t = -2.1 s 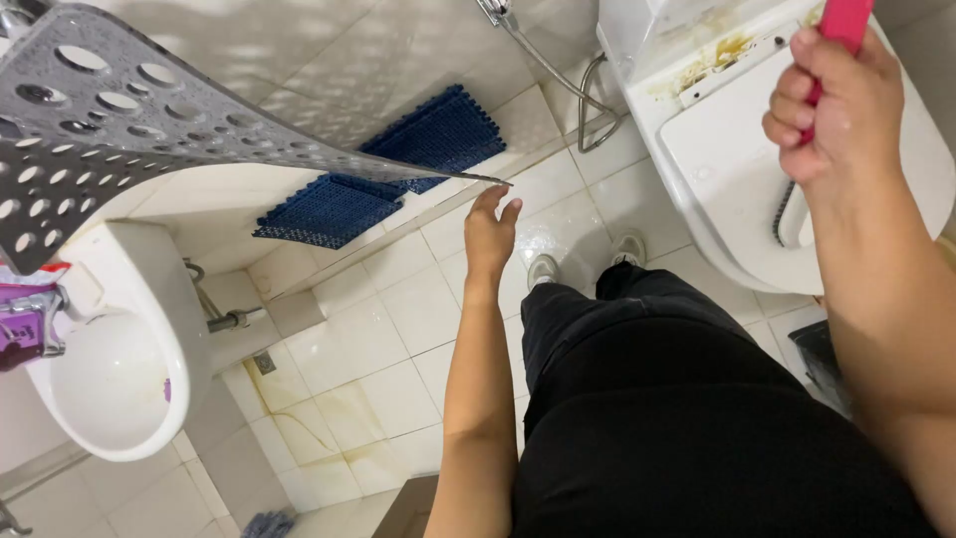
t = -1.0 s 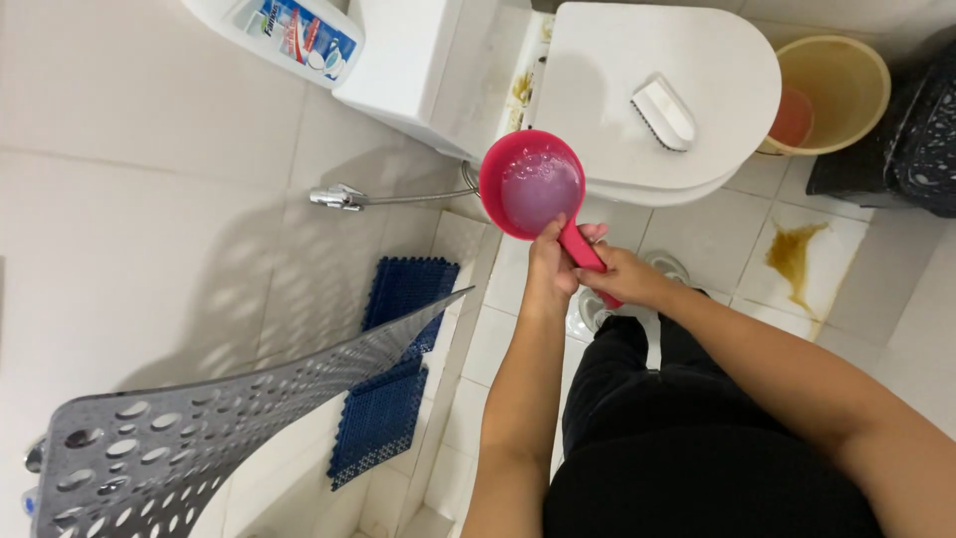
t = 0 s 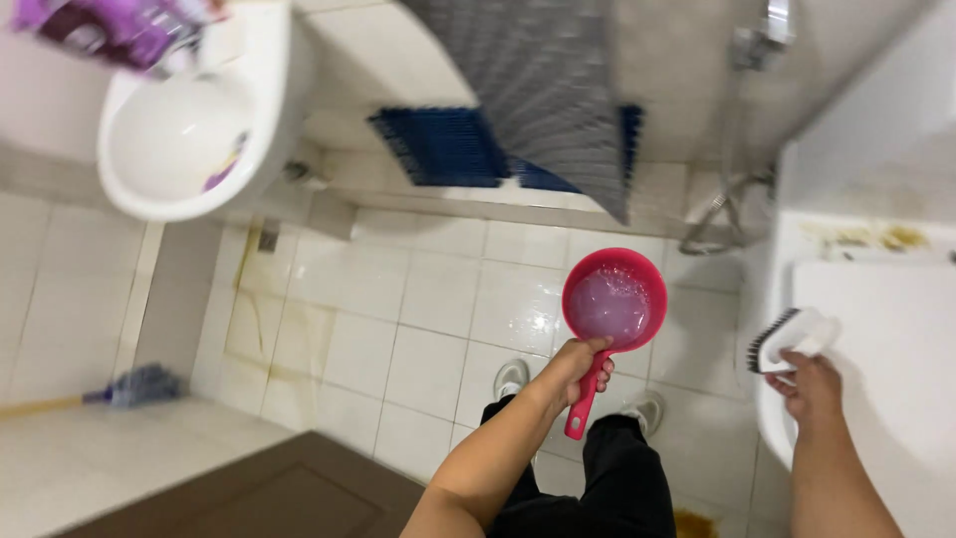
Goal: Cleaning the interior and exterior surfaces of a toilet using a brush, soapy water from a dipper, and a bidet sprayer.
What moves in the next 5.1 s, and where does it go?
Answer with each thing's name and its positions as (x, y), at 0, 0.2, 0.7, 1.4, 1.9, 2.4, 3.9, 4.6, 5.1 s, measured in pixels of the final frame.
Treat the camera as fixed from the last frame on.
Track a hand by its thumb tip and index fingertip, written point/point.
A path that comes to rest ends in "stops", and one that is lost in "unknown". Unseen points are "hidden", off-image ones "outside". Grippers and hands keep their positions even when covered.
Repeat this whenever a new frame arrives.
red plastic dipper: (611, 311) (507, 321) (235, 342) (209, 305) (248, 308) (399, 335) (865, 486) (900, 338) (945, 311)
white hand scrub brush: (792, 341) (628, 324) (169, 231) (186, 146) (142, 187) stops
left hand: (608, 339)/(612, 348) (505, 350)/(509, 359) (242, 372)/(248, 373) (208, 336)/(215, 338) (241, 341)/(247, 345) (379, 365)/(383, 379) (805, 501)/(799, 511) (866, 370)/(855, 375) (918, 348)/(906, 352)
right hand: (782, 355)/(803, 353) (634, 349)/(652, 323) (254, 266)/(237, 228) (237, 160)/(227, 129) (228, 220)/(227, 208) (507, 366)/(516, 355) outside outside outside

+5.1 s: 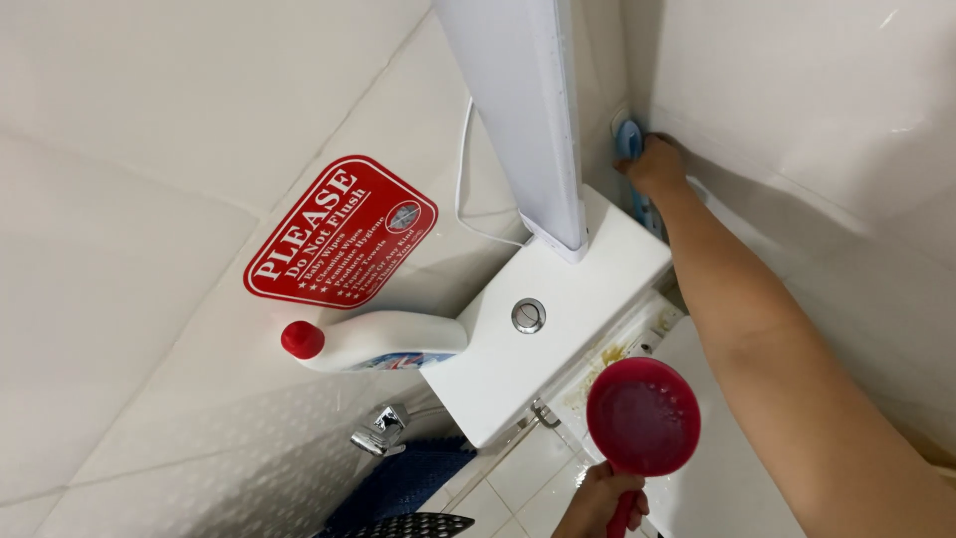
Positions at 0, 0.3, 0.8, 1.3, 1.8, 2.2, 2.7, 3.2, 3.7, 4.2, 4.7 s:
red plastic dipper: (642, 426) (626, 427) (614, 473) outside outside outside outside outside outside outside outside
blue long-handled toilet brush: (639, 197) (627, 184) (824, 412) outside (733, 475) (709, 431) (685, 384) (747, 374) (727, 373) (755, 364) (641, 413)
left hand: (639, 482)/(642, 477) (622, 480)/(626, 472) (608, 529)/(612, 526) outside outside outside outside outside outside outside outside
right hand: (613, 161)/(647, 143) (614, 155)/(641, 151) (883, 431)/(888, 439) outside outside/(761, 514) (706, 495)/(717, 449) (659, 450)/(680, 416) (721, 428)/(751, 396) (704, 422)/(732, 387) (729, 396)/(765, 373) (604, 490)/(635, 467)

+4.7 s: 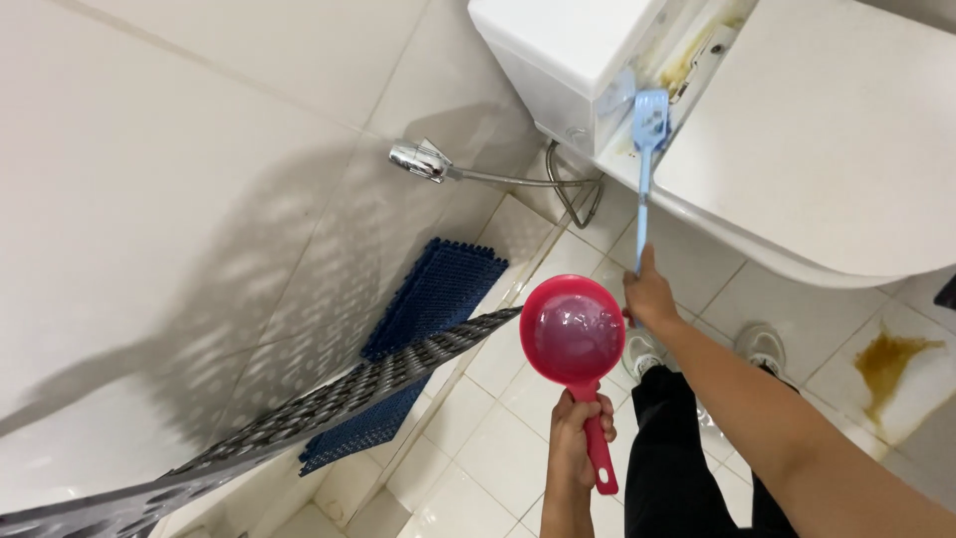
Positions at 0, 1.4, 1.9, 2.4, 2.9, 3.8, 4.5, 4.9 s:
red plastic dipper: (574, 341) (545, 320) (543, 333) (542, 329) (548, 335) (602, 340) (733, 346) (750, 356)
blue long-handled toilet brush: (645, 176) (595, 213) (614, 247) (643, 165) (645, 169) (757, 133) (742, 175) (847, 237)
left hand: (596, 407)/(598, 385) (564, 398)/(568, 369) (558, 404)/(563, 381) (561, 402)/(566, 377) (565, 406)/(570, 382) (621, 401)/(622, 388) (752, 411)/(753, 396) (774, 422)/(775, 409)
right hand: (627, 275)/(653, 243) (579, 294)/(603, 268) (612, 331)/(634, 298) (621, 257)/(649, 229) (626, 253)/(649, 229) (770, 201)/(770, 188) (766, 259)/(777, 239) (865, 346)/(874, 323)

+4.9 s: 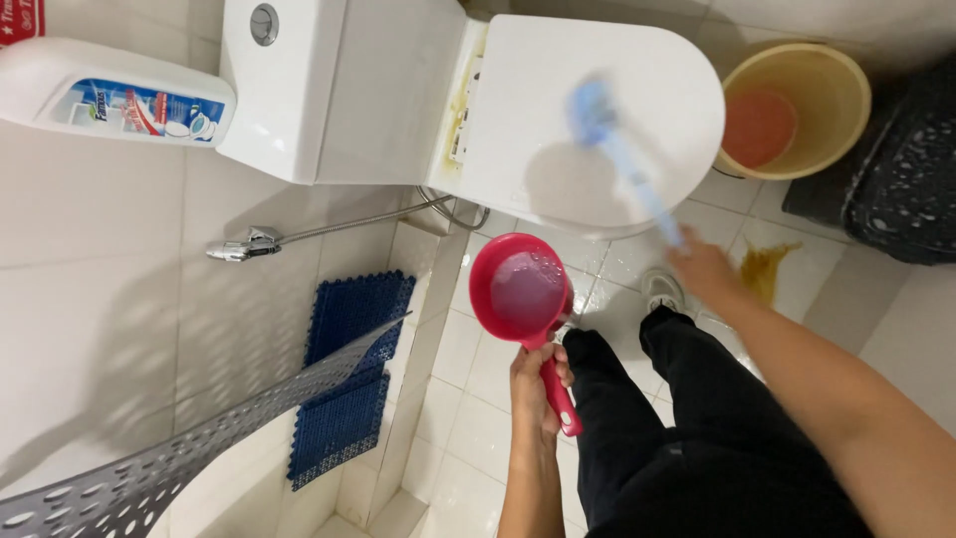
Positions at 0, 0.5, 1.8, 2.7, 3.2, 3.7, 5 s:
red plastic dipper: (523, 302) (499, 323) (502, 316) (522, 307) (506, 305) (453, 324) (491, 294)
blue long-handled toilet brush: (627, 164) (756, 194) (736, 122) (756, 141) (560, 98) (542, 131) (634, 225)
white toilet lid: (590, 120) (590, 120) (590, 120) (590, 120) (479, 111) (391, 127) (391, 127)
left hand: (549, 346)/(555, 335) (523, 368)/(526, 365) (528, 356)/(528, 350) (542, 351)/(545, 345) (528, 353)/(531, 344) (472, 377)/(476, 368) (503, 350)/(508, 336)
right hand: (669, 249)/(680, 226) (779, 283)/(788, 259) (683, 162)/(688, 156) (691, 177)/(687, 161) (520, 145)/(509, 117) (518, 182)/(527, 154) (644, 279)/(651, 263)

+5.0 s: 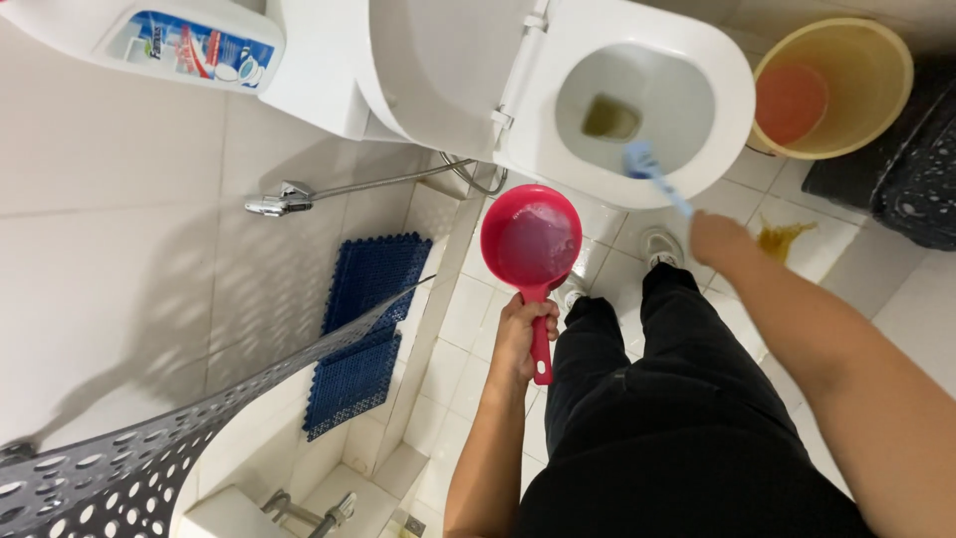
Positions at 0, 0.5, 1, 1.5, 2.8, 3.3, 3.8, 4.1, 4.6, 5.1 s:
red plastic dipper: (532, 250) (544, 240) (537, 241) (545, 241) (538, 215) (543, 211) (543, 220) (550, 221) (550, 226) (563, 219)
blue long-handled toilet brush: (665, 187) (680, 162) (634, 149) (643, 152) (626, 150) (589, 93) (588, 129) (591, 132) (601, 134) (620, 161)
left hand: (545, 306)/(548, 293) (568, 298)/(567, 279) (565, 295)/(562, 281) (569, 289)/(564, 280) (565, 252)/(564, 247) (570, 256)/(569, 248) (570, 265)/(570, 254) (575, 266)/(574, 255) (580, 270)/(577, 263) (591, 264)/(587, 257)
right hand: (673, 242)/(679, 226) (683, 211)/(681, 200) (689, 197)/(684, 187) (685, 209)/(675, 193) (671, 178)/(673, 165) (605, 154)/(606, 156) (611, 166)/(616, 166) (618, 167)/(620, 164) (647, 157)/(642, 152) (694, 187)/(666, 167)

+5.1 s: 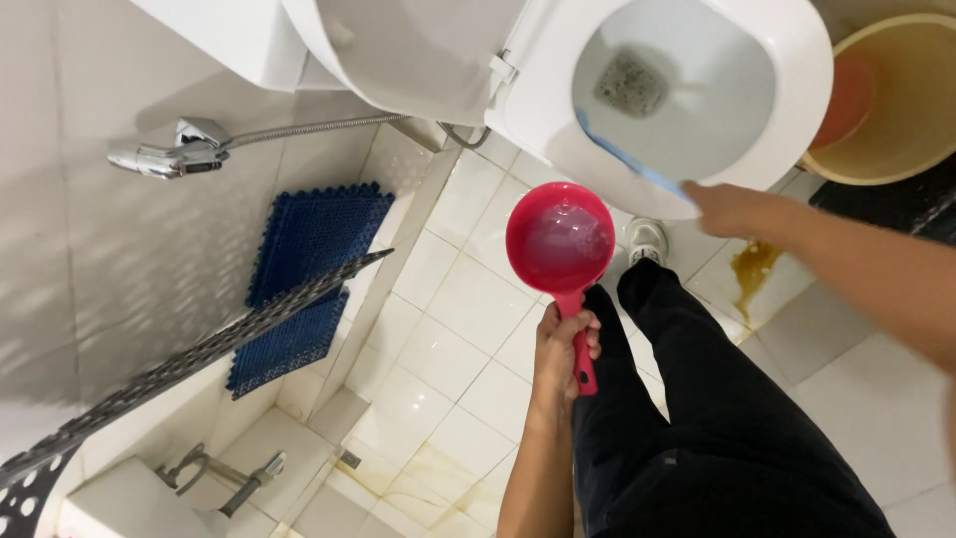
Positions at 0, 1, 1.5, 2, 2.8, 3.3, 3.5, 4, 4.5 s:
red plastic dipper: (562, 251) (569, 254) (552, 233) (575, 271) (572, 265) (594, 180) (577, 151) (559, 171) (478, 265)
blue long-handled toilet brush: (635, 164) (710, 65) (746, 81) (727, 193) (683, 183) (691, 201) (689, 197) (701, 177) (653, 125)
left hand: (585, 315)/(582, 303) (587, 319)/(587, 301) (578, 316)/(575, 295) (587, 346)/(590, 323) (574, 337)/(580, 313) (608, 269)/(606, 244) (604, 239)/(598, 209) (567, 240)/(569, 229) (499, 326)/(501, 315)
right hand: (711, 215)/(686, 183) (735, 92)/(711, 83) (763, 118)/(747, 105) (745, 247)/(734, 245) (723, 258)/(720, 243) (697, 231)/(693, 246) (699, 230)/(688, 246) (715, 245)/(718, 239) (695, 213)/(694, 167)

